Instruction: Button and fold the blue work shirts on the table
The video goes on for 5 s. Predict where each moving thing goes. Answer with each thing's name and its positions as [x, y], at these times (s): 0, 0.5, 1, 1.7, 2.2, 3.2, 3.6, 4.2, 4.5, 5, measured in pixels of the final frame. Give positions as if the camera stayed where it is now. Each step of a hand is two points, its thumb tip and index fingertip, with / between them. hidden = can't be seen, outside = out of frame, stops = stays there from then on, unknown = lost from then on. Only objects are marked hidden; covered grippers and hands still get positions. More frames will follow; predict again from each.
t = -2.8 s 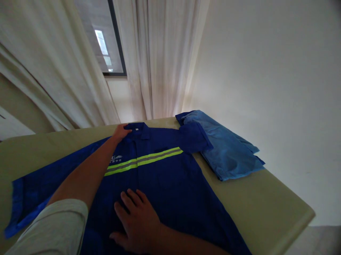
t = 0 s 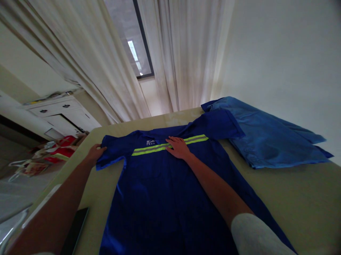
left hand: [108, 146]/[105, 145] [133, 153]/[132, 139] [127, 160]/[134, 150] [123, 159]/[128, 149] [121, 161]/[126, 150] [124, 164]/[128, 150] [122, 159]/[130, 151] [154, 154]/[153, 144] [146, 138]/[141, 133] [144, 143]/[142, 137]

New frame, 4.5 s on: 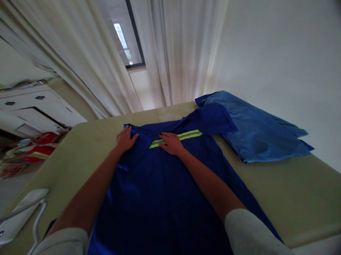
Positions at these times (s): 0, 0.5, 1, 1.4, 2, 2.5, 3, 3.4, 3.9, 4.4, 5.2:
dark blue work shirt with reflective stripe: [165, 176] [166, 177] [167, 179] [164, 184] [164, 183] [166, 179] [166, 181] [165, 179] [165, 171] [168, 171] [172, 165]
left hand: [137, 135]/[132, 128] [134, 139]/[132, 133] [116, 160]/[115, 153] [110, 159]/[113, 154] [109, 162]/[112, 159] [122, 158]/[124, 151] [118, 159]/[120, 158] [125, 155]/[127, 151] [174, 132]/[170, 128] [185, 135]/[185, 129] [202, 120]/[204, 114]
right hand: [159, 144]/[159, 136] [159, 144]/[158, 136] [157, 143]/[159, 135] [122, 168]/[124, 157] [122, 169]/[123, 164] [215, 123]/[229, 119] [208, 120]/[207, 116] [195, 146]/[187, 143] [192, 151]/[189, 145] [206, 137]/[200, 133] [219, 129]/[219, 133]

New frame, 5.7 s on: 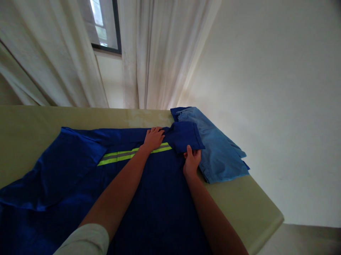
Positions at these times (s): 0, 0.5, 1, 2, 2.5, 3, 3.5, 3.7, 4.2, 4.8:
left hand: [163, 135]/[164, 132] [158, 126]/[162, 127] [167, 134]/[169, 132] [171, 129]/[174, 129] [157, 121]/[156, 122] [149, 132]/[145, 130] [157, 126]/[154, 126] [162, 128]/[158, 127] [163, 125]/[158, 126] [161, 123]/[156, 121]
right hand: [189, 145]/[192, 143] [177, 156]/[169, 153] [176, 154]/[172, 148] [175, 155]/[166, 149] [175, 154]/[171, 146] [179, 153]/[178, 145] [178, 154]/[174, 145] [179, 154]/[175, 145] [180, 154]/[175, 144] [176, 156]/[173, 143]

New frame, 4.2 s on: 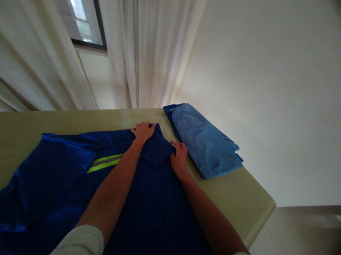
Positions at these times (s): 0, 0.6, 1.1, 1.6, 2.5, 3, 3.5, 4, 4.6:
dark blue work shirt with reflective stripe: [124, 189] [126, 186] [122, 199] [117, 203] [120, 206] [119, 208] [118, 210] [115, 206] [116, 195]
left hand: [156, 124]/[152, 126] [154, 122]/[148, 120] [138, 137]/[131, 141] [136, 145]/[133, 142] [151, 160]/[157, 154] [157, 150]/[163, 145] [149, 182]/[151, 169] [82, 157]/[73, 147] [81, 151]/[82, 143]
right hand: [175, 153]/[170, 143] [172, 155]/[167, 142] [162, 156]/[157, 149] [167, 154]/[163, 143] [174, 149]/[172, 144] [176, 147]/[173, 143] [161, 155]/[160, 146] [156, 158]/[157, 147] [155, 152]/[155, 142]

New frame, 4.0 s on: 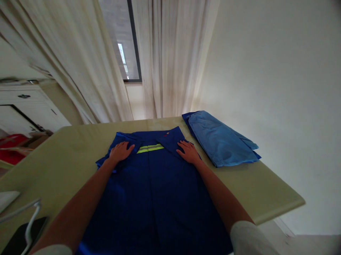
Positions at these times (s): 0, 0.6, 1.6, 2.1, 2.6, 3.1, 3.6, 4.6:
left hand: [133, 146]/[128, 141] [133, 142]/[132, 139] outside [145, 244]/[150, 219] [148, 189]/[150, 187] [151, 159]/[153, 156] [151, 158]/[152, 157] [150, 155]/[153, 156]
right hand: [177, 149]/[177, 143] [176, 146]/[176, 139] [212, 199]/[215, 187] [162, 212]/[163, 208] [186, 194]/[180, 178] [165, 172]/[164, 165] [156, 156]/[153, 154] [154, 155]/[154, 155]

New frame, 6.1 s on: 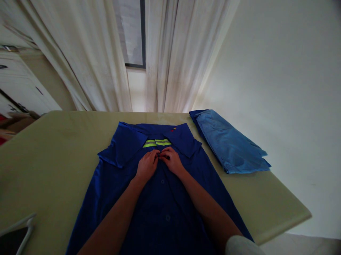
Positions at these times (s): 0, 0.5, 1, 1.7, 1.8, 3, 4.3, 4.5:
dark blue work shirt with reflective stripe: [159, 177] [160, 177] [160, 177] [160, 178] [159, 178] [159, 178] [159, 190] [158, 190]
left hand: [156, 157]/[159, 153] [157, 156]/[159, 156] [158, 158]/[159, 157] [158, 157]/[159, 157] [158, 157]/[159, 157] [159, 156]/[159, 156] [164, 186]/[167, 185] [163, 185]/[167, 182]
right hand: [160, 157]/[158, 157] [161, 157]/[159, 157] [161, 156]/[160, 156] [162, 155]/[161, 156] [162, 155]/[161, 156] [163, 155]/[161, 154] [170, 184]/[167, 182] [170, 185]/[167, 184]

